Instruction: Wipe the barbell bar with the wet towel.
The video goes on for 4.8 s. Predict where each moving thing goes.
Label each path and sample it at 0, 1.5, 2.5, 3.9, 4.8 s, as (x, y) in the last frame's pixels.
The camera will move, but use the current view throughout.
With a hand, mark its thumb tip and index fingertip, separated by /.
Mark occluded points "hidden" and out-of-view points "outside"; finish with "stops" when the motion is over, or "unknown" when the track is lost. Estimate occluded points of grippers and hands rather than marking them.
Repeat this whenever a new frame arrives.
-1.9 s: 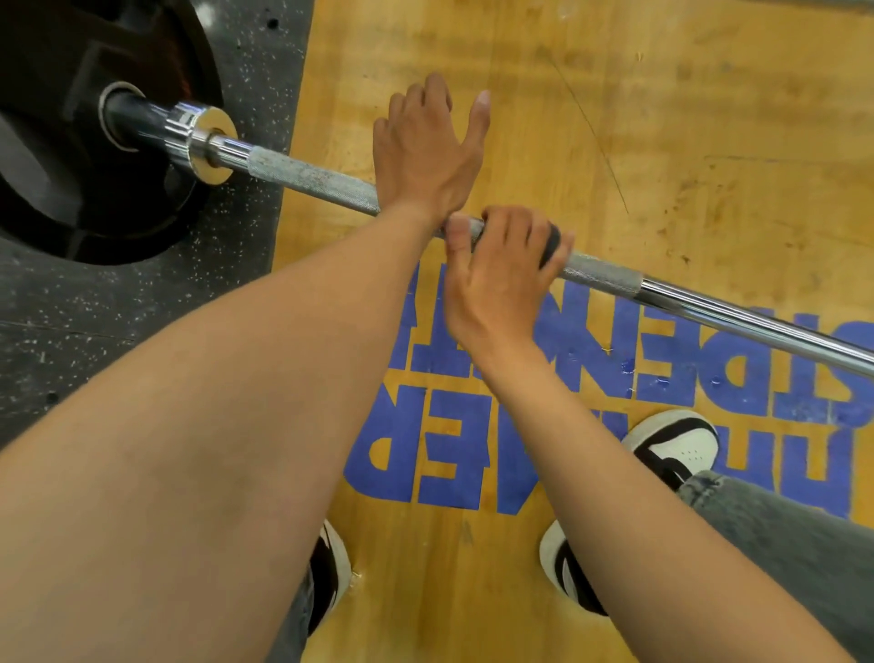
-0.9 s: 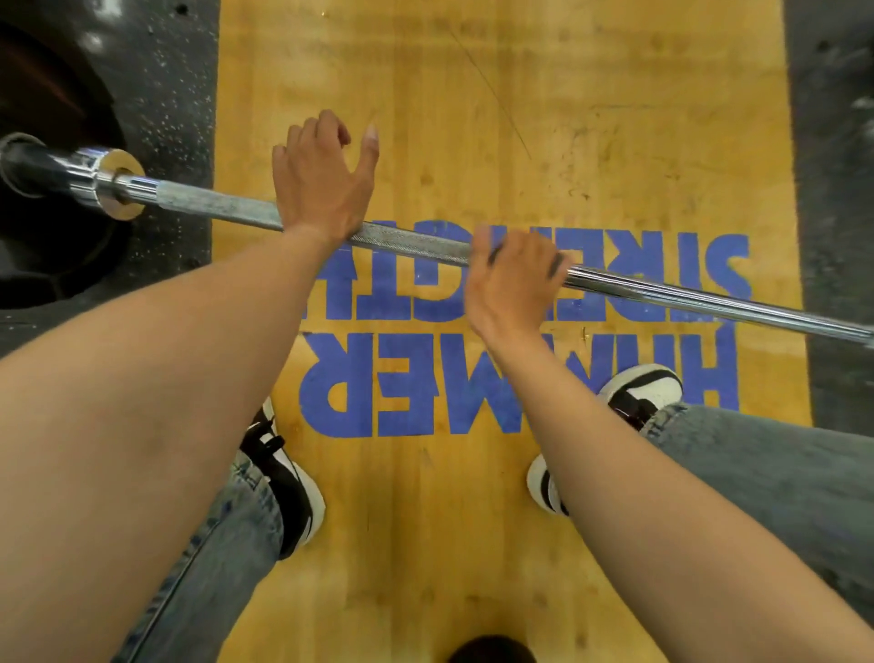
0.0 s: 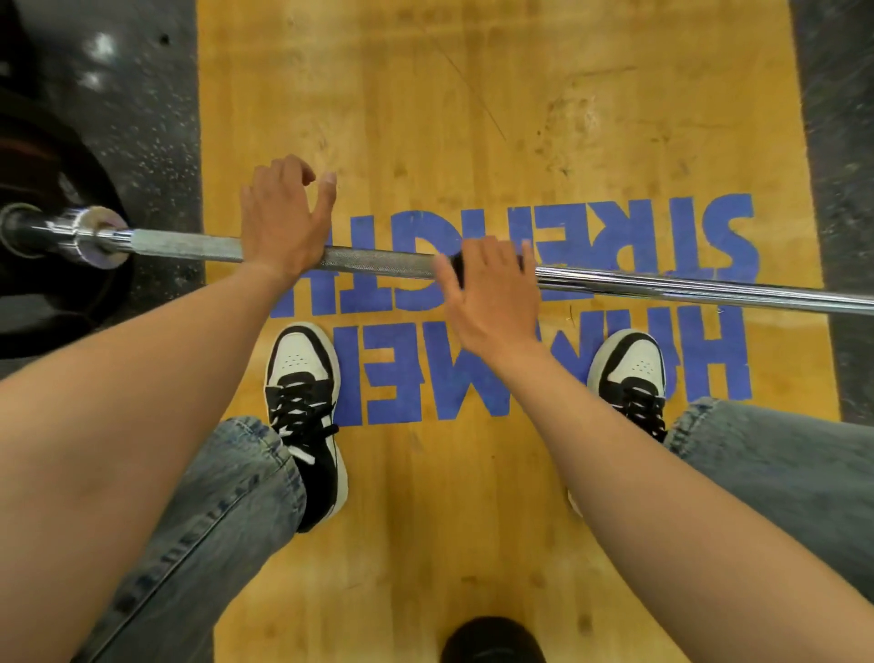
small dark towel: (471, 268) (523, 395) (546, 390) (573, 289) (521, 297)
left hand: (324, 173)/(304, 183) (426, 300)/(401, 304) (419, 304)/(413, 310) (415, 221)/(408, 232) (422, 233)/(411, 249)
right hand: (444, 256)/(467, 273) (466, 332)/(492, 364) (484, 305)/(500, 328) (561, 282)/(572, 298) (468, 301)/(499, 309)

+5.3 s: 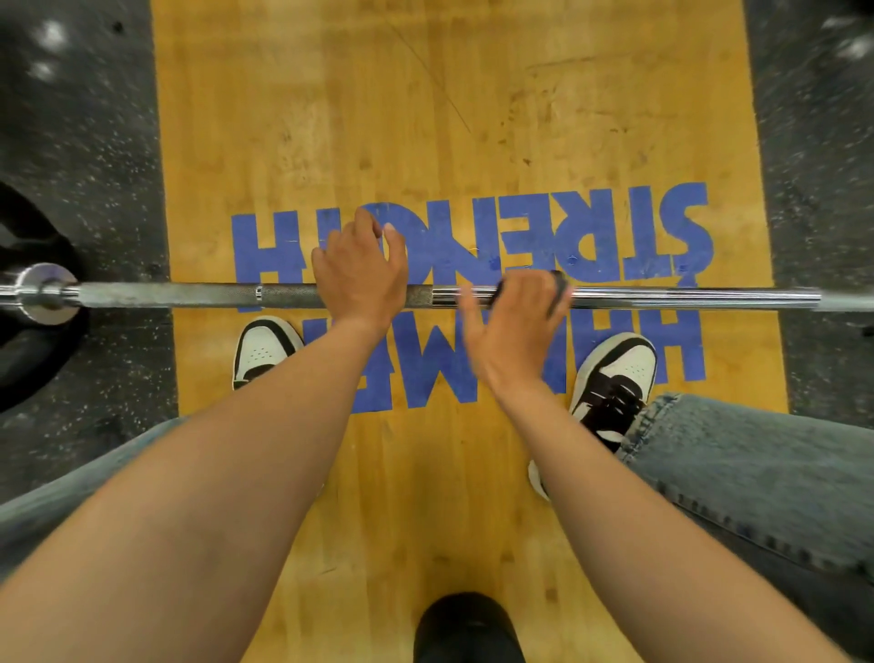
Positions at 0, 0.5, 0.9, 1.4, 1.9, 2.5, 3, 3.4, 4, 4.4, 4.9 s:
small dark towel: (530, 284) (587, 288) (455, 293) (447, 341) (455, 350) (464, 370) (449, 352) (615, 320) (625, 279) (566, 262) (542, 227)
left hand: (384, 227)/(373, 241) (383, 228)/(373, 242) (384, 226)/(374, 242) (387, 254)/(378, 271) (384, 275)/(378, 287) (384, 298)/(378, 309) (388, 294)/(373, 309) (391, 270)/(370, 284) (389, 219)/(366, 237) (387, 190)/(368, 206) (380, 147)/(363, 163)
right hand: (467, 283)/(502, 300) (540, 284)/(561, 301) (434, 293)/(454, 300) (421, 283)/(436, 319) (401, 260)/(402, 296) (410, 294)/(449, 352) (421, 355)/(449, 363) (563, 328)/(590, 323) (562, 280)/(595, 276) (536, 268)/(566, 256) (514, 236)/(538, 218)

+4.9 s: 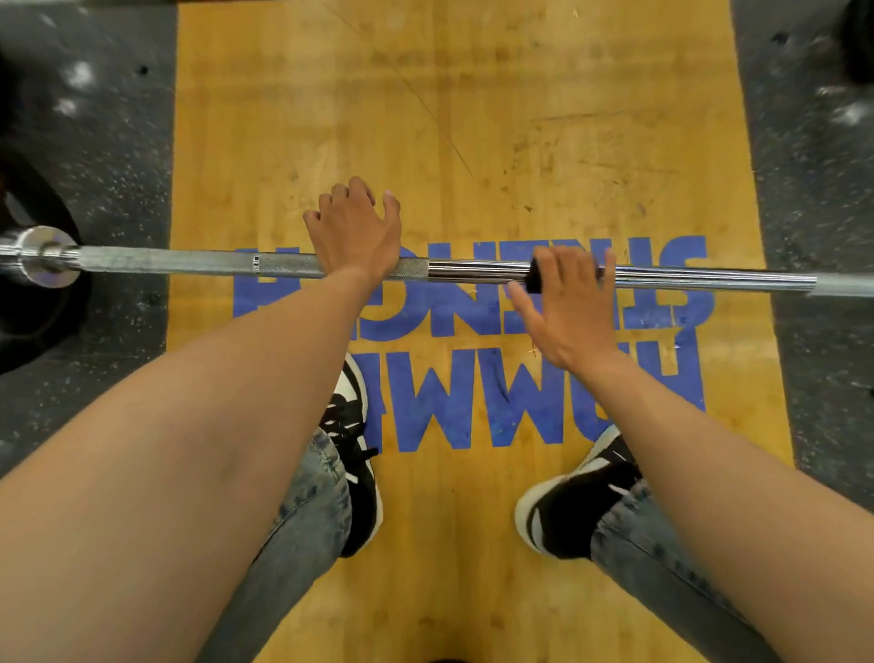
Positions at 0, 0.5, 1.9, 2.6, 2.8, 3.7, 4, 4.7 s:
small dark towel: (541, 276) (551, 238) (593, 169) (741, 174) (641, 181) (677, 210) (704, 212) (643, 209)
left hand: (383, 191)/(367, 205) (385, 150)/(371, 167) (557, 93)/(541, 103) (555, 122)/(523, 134) (556, 127)/(523, 143) (568, 157)/(528, 176) (567, 155)/(529, 175) (556, 132)/(525, 153)
right hand: (513, 285)/(538, 267) (522, 270)/(555, 225) (540, 177)/(544, 177) (705, 174)/(697, 188) (602, 194)/(609, 184) (637, 220)/(654, 214) (698, 193)/(702, 214) (589, 115)/(619, 207)

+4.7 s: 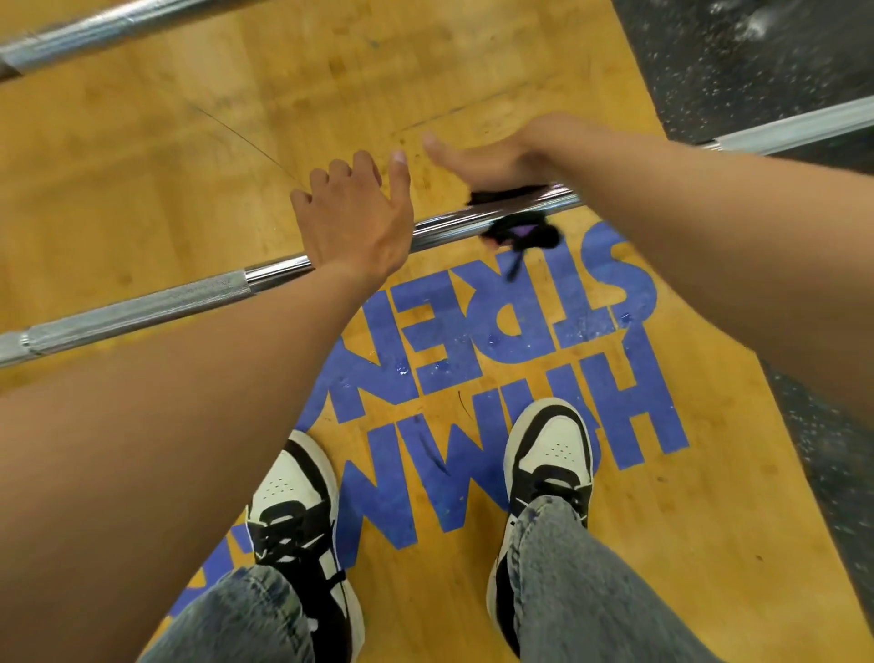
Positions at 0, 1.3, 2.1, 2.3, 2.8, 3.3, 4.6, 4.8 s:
small dark towel: (519, 228) (671, 218) (502, 274) (489, 263) (352, 269) (275, 270) (286, 272) (286, 272)
left hand: (388, 158)/(370, 188) (386, 184)/(374, 208) (391, 189)/(379, 197) (391, 183)/(388, 188) (198, 250)/(198, 270) (194, 227)/(197, 253) (196, 223)/(198, 250) (224, 199)/(222, 221)
right hand: (405, 135)/(495, 228) (551, 156)/(625, 229) (428, 193)/(482, 242) (461, 193)/(505, 239) (284, 311)/(336, 274) (192, 345)/(251, 275) (276, 179)/(286, 152) (452, 115)/(474, 141)

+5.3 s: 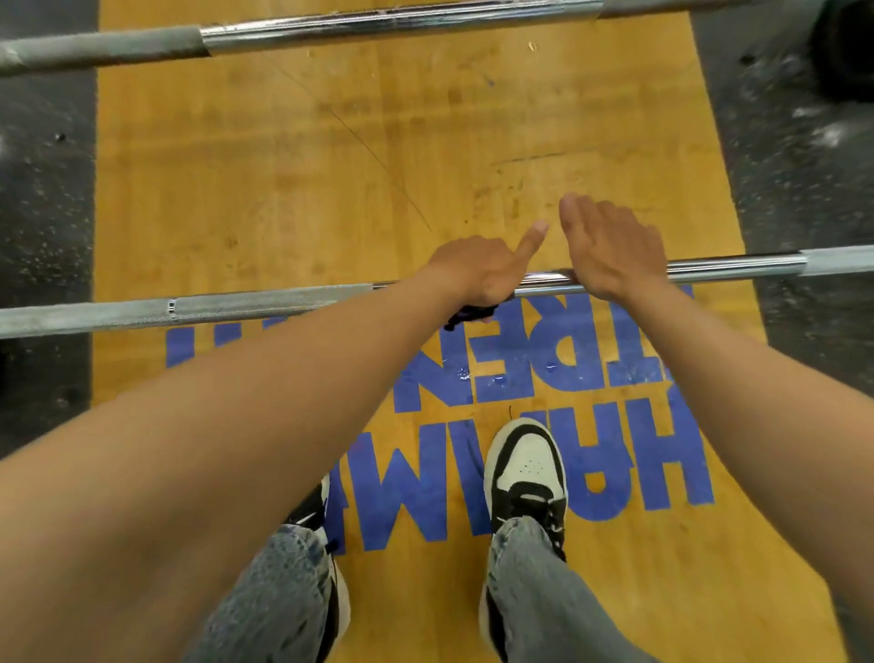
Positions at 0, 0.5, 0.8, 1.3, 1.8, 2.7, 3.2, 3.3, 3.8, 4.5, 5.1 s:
small dark towel: (472, 310) (441, 355) (535, 375) hidden hidden (722, 312) (738, 306) (661, 311) (651, 308) (727, 286) (756, 287)
left hand: (546, 230)/(493, 298) (513, 277)/(460, 354) (584, 311)/(566, 341) (556, 311)/(544, 328) (673, 294)/(652, 313) (635, 268)/(603, 270) (635, 258)/(600, 264) (637, 255)/(600, 263) (640, 251)/(598, 256) (634, 240)/(590, 254) (743, 215)/(687, 228)
right hand: (569, 208)/(571, 213) (589, 246)/(589, 224) (603, 270)/(604, 245) (611, 266)/(607, 240) (735, 237)/(714, 211) (740, 267)/(718, 271) (765, 265)/(751, 294) (689, 277)/(672, 303) (666, 299)/(649, 304) (766, 261)/(739, 275) (784, 237)/(798, 278)

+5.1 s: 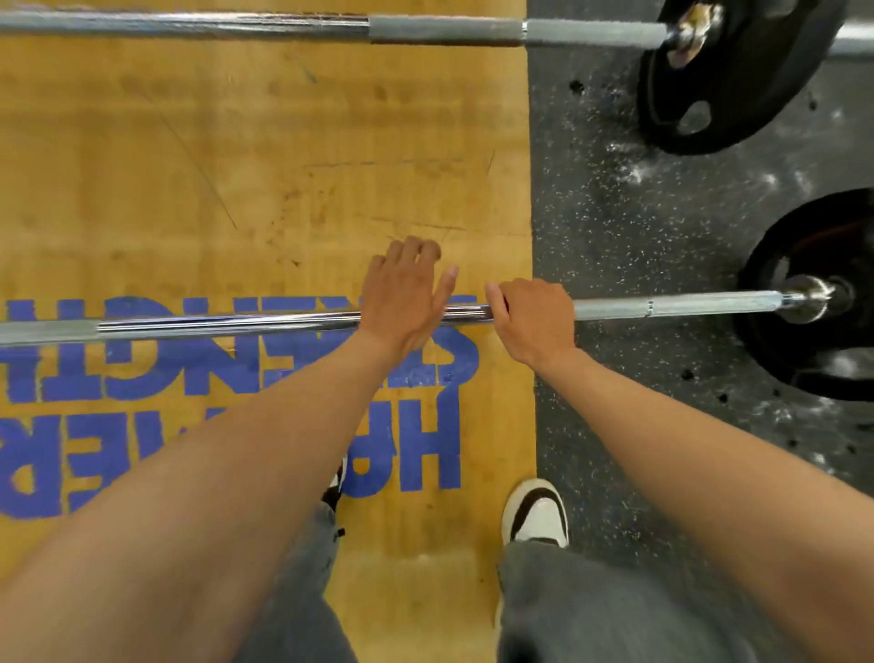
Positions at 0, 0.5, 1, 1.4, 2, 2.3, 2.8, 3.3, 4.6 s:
small dark towel: (481, 321) (504, 322) (533, 329) (591, 331) (529, 333) (568, 332) (573, 329) (573, 336) (502, 337)
left hand: (446, 264)/(425, 264) (468, 268)/(448, 254) (475, 276)/(449, 267) (473, 273)/(451, 268) (472, 271)/(449, 265) (471, 273)/(450, 270) (472, 268)/(451, 263) (470, 277)/(450, 274) (468, 279)/(444, 274)
right hand: (493, 284)/(510, 318) (481, 261)/(490, 292) (489, 270)/(510, 302) (548, 270)/(574, 309) (490, 278)/(518, 314) (525, 277)/(556, 318) (540, 267)/(565, 307) (519, 272)/(543, 330) (473, 283)/(492, 326)

